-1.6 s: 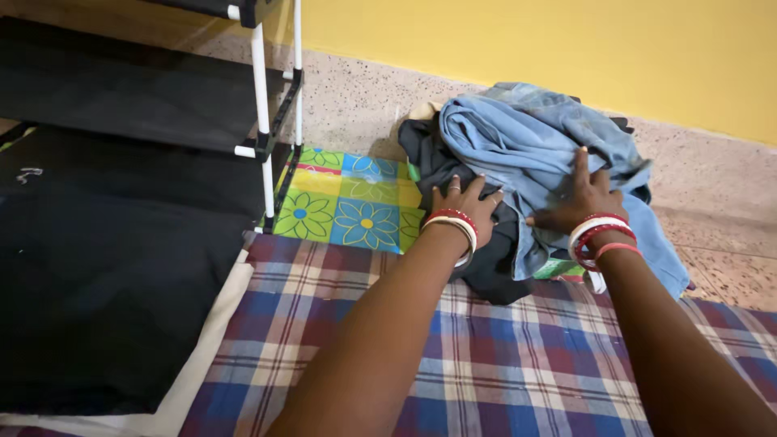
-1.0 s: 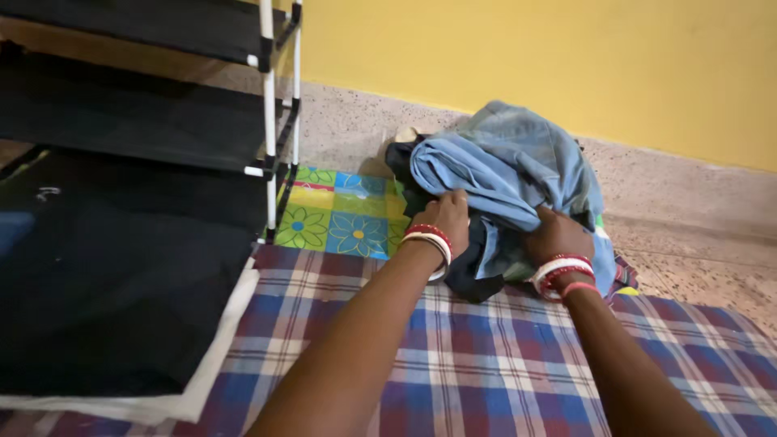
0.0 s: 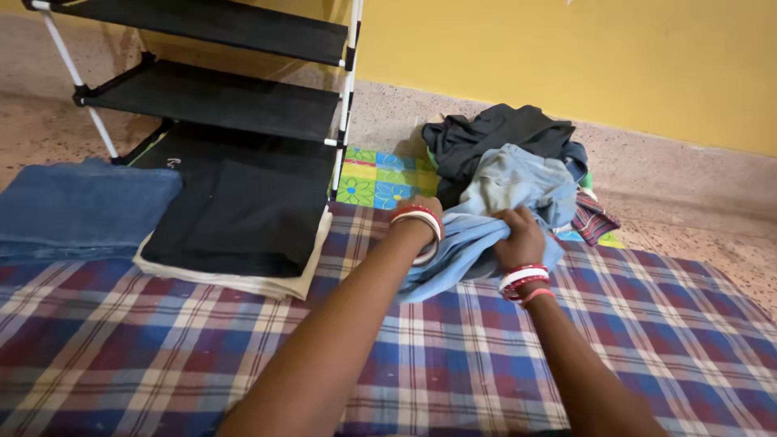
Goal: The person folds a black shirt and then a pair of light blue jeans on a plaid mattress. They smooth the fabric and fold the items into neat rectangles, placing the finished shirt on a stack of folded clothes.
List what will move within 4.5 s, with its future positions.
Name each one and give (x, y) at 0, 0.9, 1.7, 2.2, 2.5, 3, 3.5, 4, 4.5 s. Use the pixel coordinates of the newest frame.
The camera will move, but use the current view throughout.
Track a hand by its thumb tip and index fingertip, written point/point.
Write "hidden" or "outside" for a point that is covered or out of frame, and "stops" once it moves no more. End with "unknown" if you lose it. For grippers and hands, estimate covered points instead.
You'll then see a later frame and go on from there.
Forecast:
light blue jeans: (492, 218) (432, 297) (419, 267) (396, 326) (394, 330) (395, 330) (391, 327) (406, 322) (429, 242)
left hand: (434, 230)/(430, 218) (429, 215)/(422, 229) (379, 213)/(377, 223) (380, 216)/(363, 217) (386, 250)/(381, 233) (368, 261)/(355, 268) (351, 305)/(334, 272) (393, 289)/(373, 256) (420, 252)/(391, 230)
right hand: (495, 229)/(495, 218) (433, 271)/(408, 266) (446, 240)/(429, 229) (429, 297)/(389, 292) (417, 308)/(394, 304) (405, 285)/(430, 280) (408, 312)/(419, 304) (417, 272)/(415, 270) (435, 222)/(437, 192)

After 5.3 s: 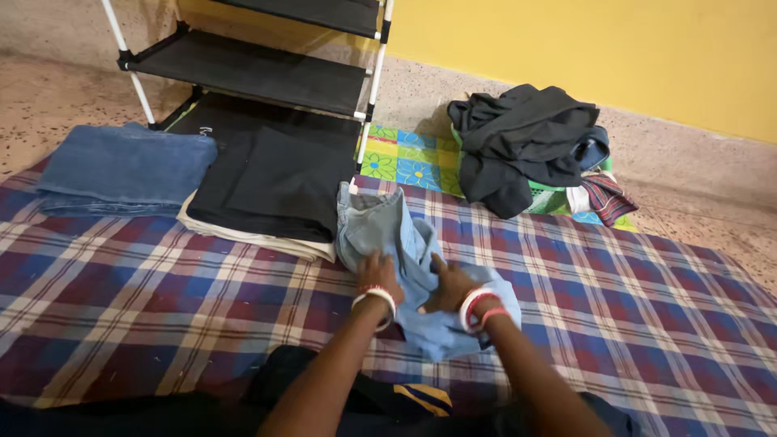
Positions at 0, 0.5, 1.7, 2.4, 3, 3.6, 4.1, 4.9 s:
light blue jeans: (419, 273) (423, 264) (460, 283) (452, 275) (461, 277) (459, 260) (441, 260) (430, 277)
left hand: (398, 285)/(388, 253) (389, 292)/(387, 258) (392, 255)/(368, 254) (388, 248)/(366, 244) (385, 241)/(380, 251) (393, 197)/(395, 205) (366, 177)/(364, 187) (363, 199)/(362, 204)
right hand: (422, 311)/(434, 252) (469, 261)/(484, 255) (397, 289)/(399, 247) (439, 261)/(432, 239) (404, 296)/(418, 250) (467, 241)/(463, 218) (474, 258)/(476, 240) (430, 316)/(430, 268)

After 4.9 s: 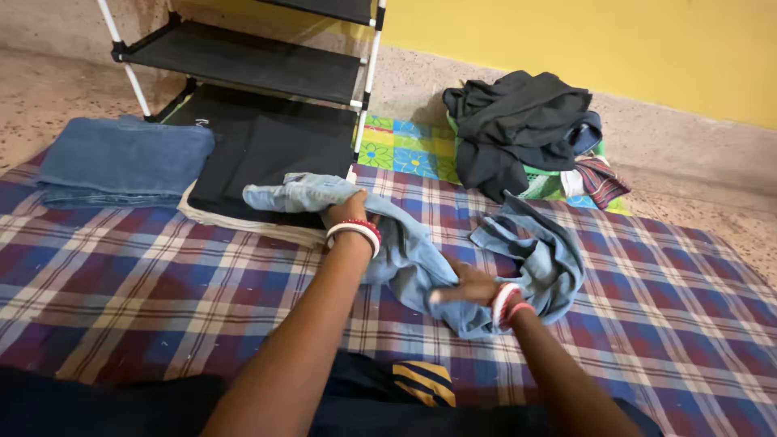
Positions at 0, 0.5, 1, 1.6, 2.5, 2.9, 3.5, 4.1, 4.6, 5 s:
light blue jeans: (431, 265) (440, 224) (453, 266) (448, 265) (447, 266) (450, 265) (421, 268) (408, 269) (398, 271) (389, 275)
left hand: (364, 188)/(362, 194) (372, 186)/(367, 186) (378, 284)/(356, 298) (382, 272)/(368, 257) (329, 247)/(308, 243) (335, 241)/(322, 236) (273, 218)/(241, 205) (364, 268)/(357, 244) (488, 285)/(481, 266) (498, 286)/(500, 276)
right hand: (432, 303)/(431, 256) (501, 222)/(495, 204) (483, 289)/(473, 269) (437, 283)/(435, 268) (402, 287)/(402, 258) (401, 295)/(401, 262) (369, 297)/(367, 285) (446, 275)/(443, 262) (519, 286)/(524, 276) (538, 296)/(543, 292)

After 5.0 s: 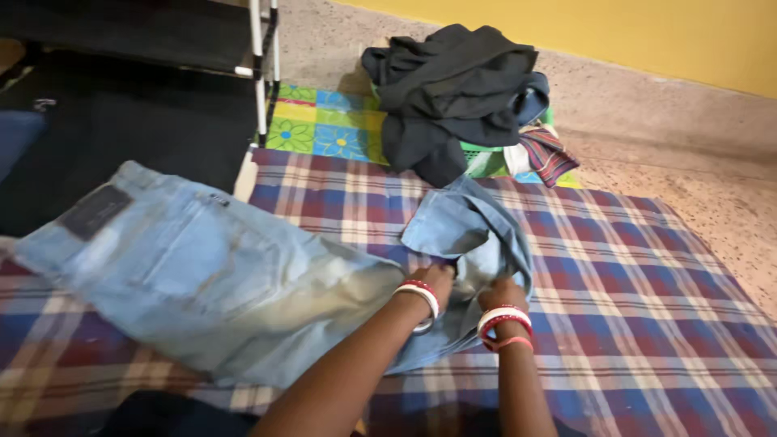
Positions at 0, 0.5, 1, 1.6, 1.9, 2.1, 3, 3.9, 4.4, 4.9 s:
light blue jeans: (316, 285) (315, 296) (312, 289) (312, 289) (314, 284) (319, 274) stops
left hand: (440, 291)/(444, 277) (426, 298)/(414, 283) (433, 257)/(423, 257) (435, 305)/(427, 297) (432, 270)/(423, 264) (446, 226)/(439, 223) (406, 288)/(390, 242) (381, 322)/(368, 274) stops
right hand: (488, 295)/(494, 288) (483, 296)/(489, 296) (517, 274)/(517, 279) (501, 294)/(510, 302) (508, 273)/(514, 269) (519, 250)/(535, 241) (425, 267)/(419, 235) (441, 269)/(436, 246) (463, 250)/(466, 249) (425, 284)/(415, 272)

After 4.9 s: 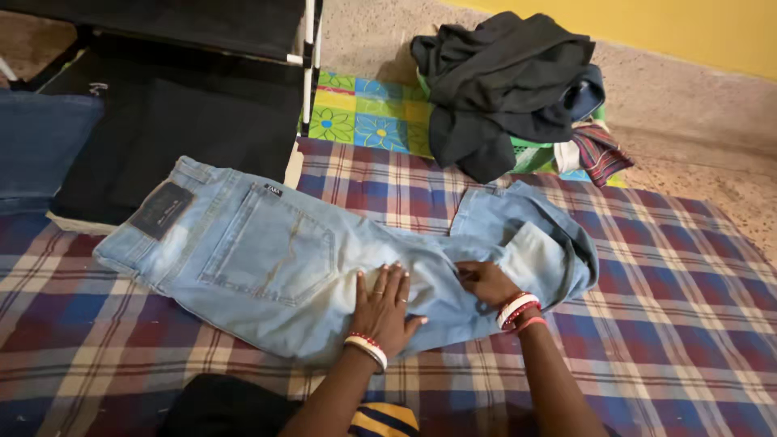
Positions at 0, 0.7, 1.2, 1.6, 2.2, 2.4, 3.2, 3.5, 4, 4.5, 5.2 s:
light blue jeans: (358, 267) (356, 266) (356, 264) (355, 265) (357, 264) (358, 262) (364, 264) (364, 263) (364, 260) (376, 261) (390, 264)
left hand: (425, 317)/(405, 271) (441, 232)/(445, 221) (436, 218)/(425, 214) (419, 281)/(405, 262) (398, 285)/(392, 272) (388, 279)/(374, 263) (373, 284)/(371, 259) (373, 282)/(370, 258) (370, 282)/(367, 257) (328, 281)/(330, 252) (261, 246)/(261, 210)
right hand: (464, 282)/(452, 269) (484, 261)/(489, 251) (525, 239)/(538, 239) (510, 261)/(530, 240) (471, 280)/(476, 271) (432, 278)/(434, 270) (419, 251)/(430, 223) (414, 236)/(423, 232) (407, 259)/(420, 233) (370, 290)/(378, 272) (296, 292)/(307, 249)

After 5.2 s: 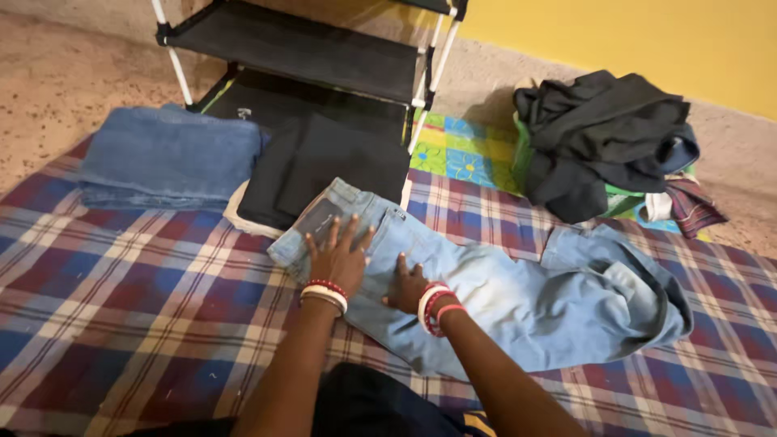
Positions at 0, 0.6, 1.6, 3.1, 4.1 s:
light blue jeans: (476, 289) (482, 284) (518, 304) (536, 299) (469, 263)
left hand: (368, 260)/(372, 230) (355, 256)/(294, 213) (440, 273)/(404, 236) (455, 301)/(437, 288) (386, 219)/(369, 201)
right hand: (383, 305)/(394, 267) (385, 308)/(399, 256) (444, 261)/(432, 269) (484, 311)/(499, 286) (435, 279)/(457, 254)

